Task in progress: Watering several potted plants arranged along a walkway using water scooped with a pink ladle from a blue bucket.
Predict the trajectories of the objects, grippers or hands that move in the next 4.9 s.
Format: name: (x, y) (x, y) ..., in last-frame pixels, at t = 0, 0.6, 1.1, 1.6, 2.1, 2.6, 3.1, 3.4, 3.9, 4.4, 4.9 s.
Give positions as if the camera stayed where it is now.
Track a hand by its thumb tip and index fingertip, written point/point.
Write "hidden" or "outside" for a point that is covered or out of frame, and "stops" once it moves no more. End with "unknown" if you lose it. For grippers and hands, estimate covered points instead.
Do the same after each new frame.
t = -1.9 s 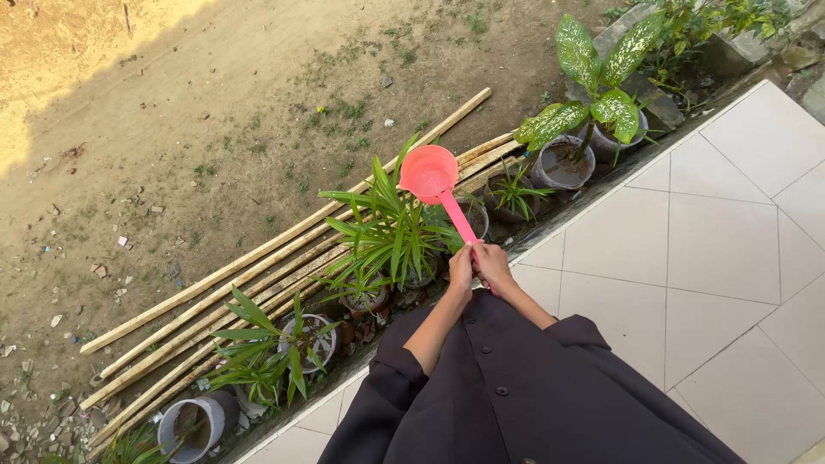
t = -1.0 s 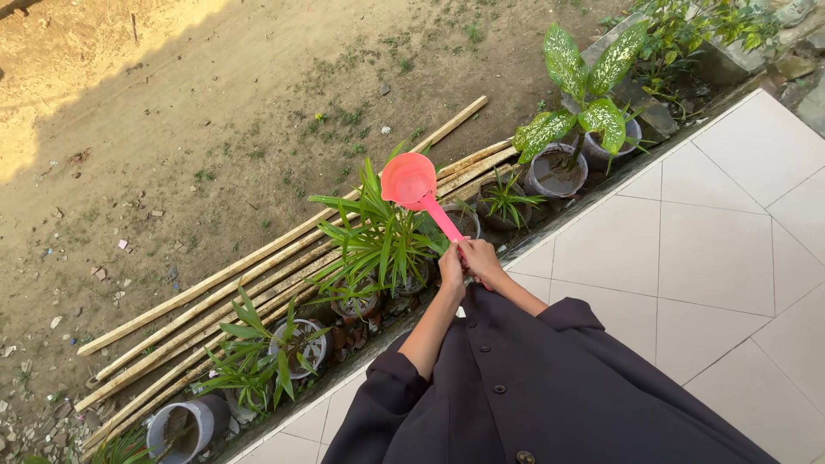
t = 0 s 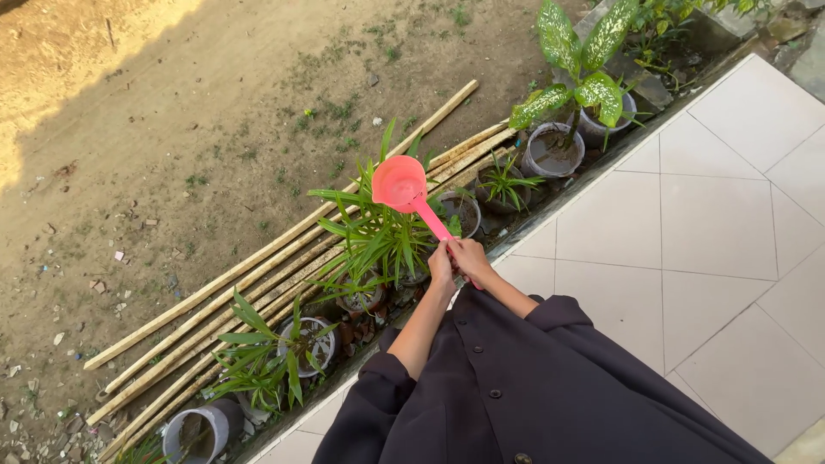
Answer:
pink plastic ladle: (407, 191) (435, 160) (463, 130) (472, 143) (465, 173) (471, 182) (479, 170) (493, 157) (504, 135) (523, 117) (550, 100)
left hand: (444, 240)/(458, 241) (463, 227)/(472, 232) (509, 196)/(510, 198) (534, 191)/(538, 196) (535, 201)/(538, 199) (537, 205)/(543, 202) (539, 204)/(547, 203) (547, 200)/(556, 201) (553, 188)/(559, 188) (563, 176)/(570, 182) (587, 160)/(594, 163)
right hand: (450, 239)/(450, 257) (472, 224)/(470, 245) (515, 188)/(516, 208) (541, 182)/(552, 202) (543, 188)/(559, 206) (546, 193)/(562, 209) (552, 191)/(558, 215) (562, 189)/(567, 209) (566, 178)/(567, 198) (576, 168)/(576, 188) (604, 151)/(605, 173)

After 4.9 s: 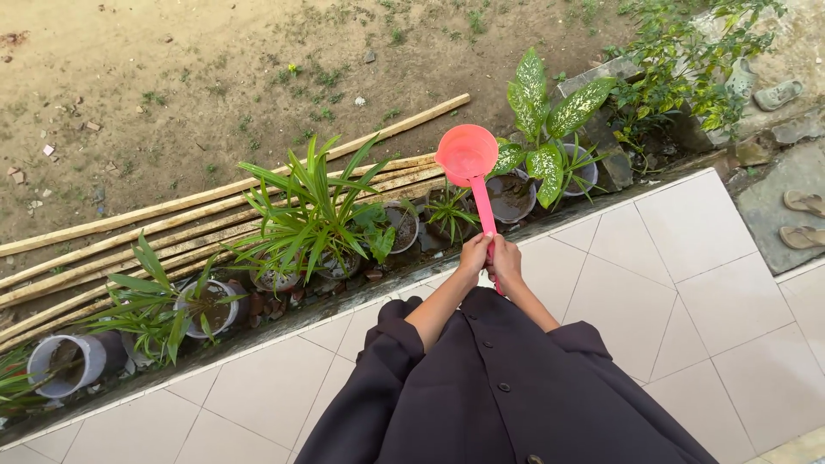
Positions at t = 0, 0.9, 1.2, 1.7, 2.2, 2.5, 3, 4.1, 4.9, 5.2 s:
pink plastic ladle: (470, 164) (488, 186) (496, 199) (491, 198) (479, 192) (474, 190) (476, 176) (485, 164) (486, 193) (507, 181)
left hand: (490, 233)/(497, 236) (517, 247)/(522, 253) (526, 254)/(532, 257) (526, 248)/(531, 251) (517, 245)/(524, 250) (510, 243)/(517, 248) (509, 232)/(516, 236) (506, 230)/(512, 233) (506, 255)/(512, 262) (519, 248)/(524, 254)
right hand: (498, 234)/(491, 254) (529, 247)/(524, 267) (539, 252)/(535, 271) (539, 246)/(536, 266) (528, 242)/(527, 262) (522, 241)/(522, 260) (520, 230)/(519, 250) (515, 229)/(508, 248) (516, 254)/(510, 272) (531, 247)/(522, 265)

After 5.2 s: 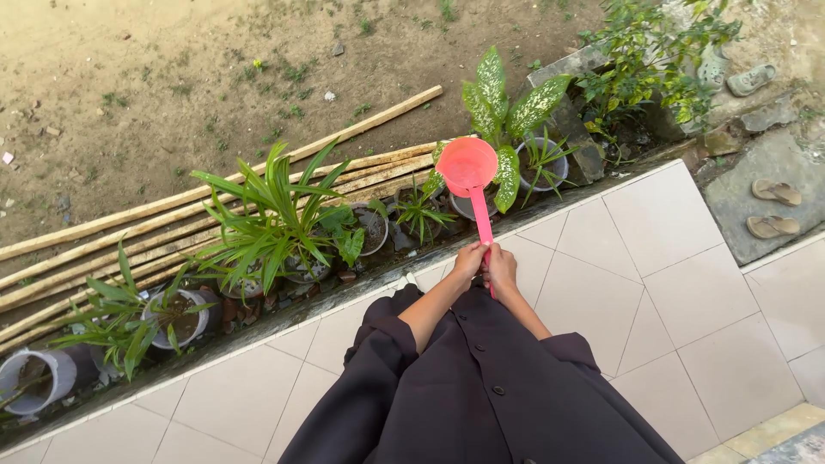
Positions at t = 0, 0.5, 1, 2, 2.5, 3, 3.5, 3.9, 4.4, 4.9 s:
pink plastic ladle: (470, 175) (517, 154) (534, 138) (540, 96) (510, 73) (497, 51) (493, 42) (488, 46) (507, 68) (545, 89)
left hand: (487, 243)/(492, 249) (519, 227)/(524, 234) (545, 209)/(550, 213) (562, 164)/(569, 169) (543, 144)/(547, 146) (531, 123)/(536, 125) (529, 115)/(533, 115) (525, 118)/(528, 116) (554, 139)/(555, 140) (587, 158)/(589, 160)
right hand: (495, 243)/(486, 261) (530, 227)/(519, 245) (560, 205)/(550, 224) (578, 157)/(571, 178) (552, 136)/(548, 154) (537, 117)/(533, 134) (534, 108)/(534, 125) (531, 109)/(532, 127) (560, 131)/(560, 149) (595, 152)/(593, 170)

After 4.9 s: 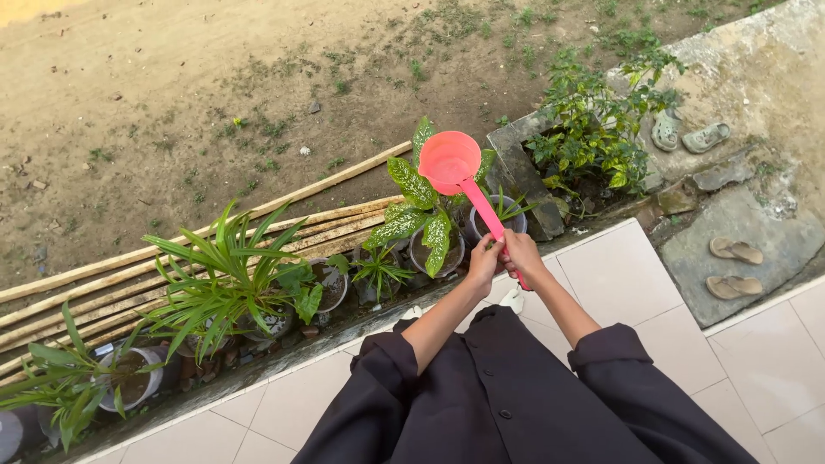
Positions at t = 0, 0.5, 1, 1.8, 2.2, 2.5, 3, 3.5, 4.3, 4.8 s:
pink plastic ladle: (456, 170) (476, 184) (494, 174) (495, 184) (496, 185) (500, 186) (506, 198) (535, 182) (539, 190) (557, 180)
left hand: (502, 237)/(506, 237) (516, 249)/(520, 253) (532, 239)/(537, 240) (548, 237)/(554, 238) (550, 238)/(555, 239) (552, 240)/(556, 239) (550, 255)/(551, 255) (555, 260)/(558, 261) (543, 271)/(546, 270) (576, 258)/(579, 258)
right hand: (506, 233)/(505, 251) (524, 245)/(520, 263) (543, 232)/(539, 251) (558, 230)/(558, 249) (561, 232)/(561, 250) (563, 233)/(561, 251) (560, 249)/(562, 266) (565, 256)/(560, 276) (558, 263)/(546, 281) (589, 253)/(587, 271)

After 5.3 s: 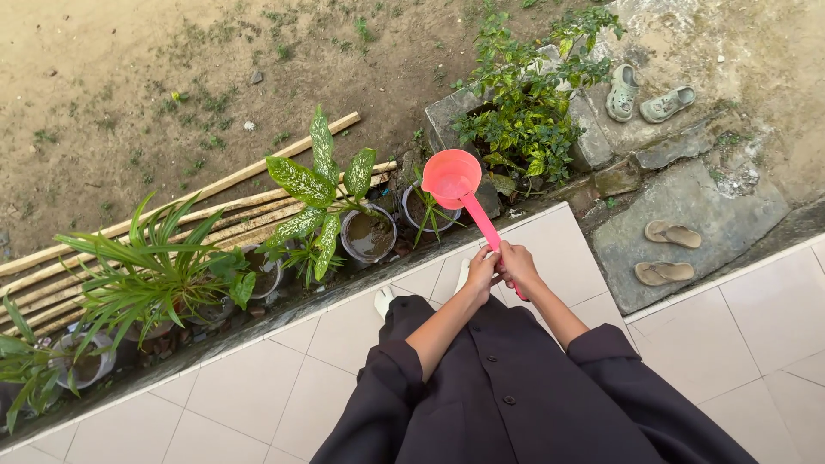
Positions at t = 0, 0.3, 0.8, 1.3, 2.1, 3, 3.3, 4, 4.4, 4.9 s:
pink plastic ladle: (458, 186) (456, 196) (453, 212) (453, 182) (436, 166) (430, 147) (433, 143) (432, 147) (432, 155) (442, 175)
left hand: (498, 250)/(501, 248) (503, 250)/(506, 250) (505, 252)/(506, 252) (499, 244)/(502, 242) (485, 225)/(489, 225) (475, 210)/(479, 211) (473, 210)/(477, 211) (472, 214)/(475, 216) (471, 221)/(474, 224) (479, 234)/(481, 236)
right hand: (502, 245)/(502, 263) (507, 243)/(509, 262) (508, 245)/(514, 263) (503, 240)/(505, 257) (488, 220)/(490, 238) (478, 205)/(477, 223) (476, 205)/(475, 222) (474, 208)/(472, 225) (473, 215)/(472, 233) (481, 228)/(477, 245)

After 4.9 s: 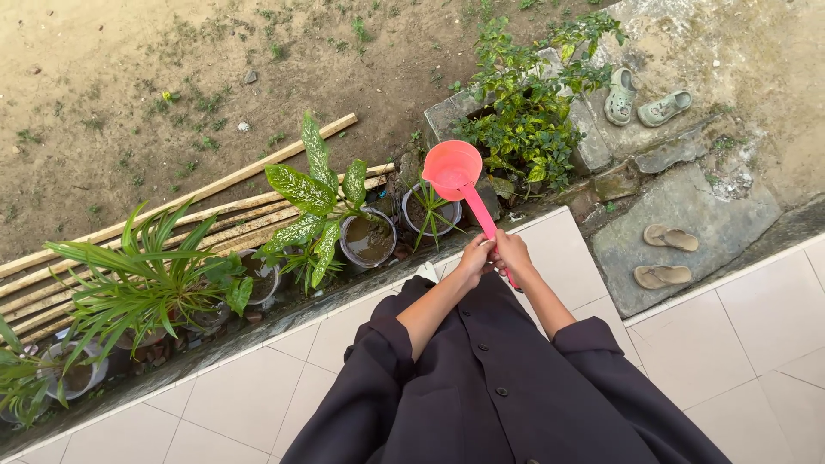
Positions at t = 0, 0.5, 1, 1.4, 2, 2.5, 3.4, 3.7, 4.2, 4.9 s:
pink plastic ladle: (458, 178) (495, 175) (564, 130) (588, 121) (615, 105) (602, 114) (580, 98) (590, 64) (588, 55) (574, 59)
left hand: (494, 238)/(496, 240) (520, 242)/(523, 243) (569, 220)/(572, 217) (595, 205)/(597, 204) (619, 194)/(622, 192) (605, 199)/(609, 196) (594, 180)/(600, 178) (602, 157)/(607, 152) (614, 136)/(616, 131) (605, 136)/(608, 132)
right hand: (498, 232)/(494, 249) (527, 238)/(522, 253) (581, 212)/(573, 231) (608, 197)/(601, 214) (633, 185)/(628, 202) (620, 186)/(614, 200) (607, 167)/(601, 182) (616, 143)/(610, 160) (628, 117)/(624, 138) (620, 112)/(617, 138)

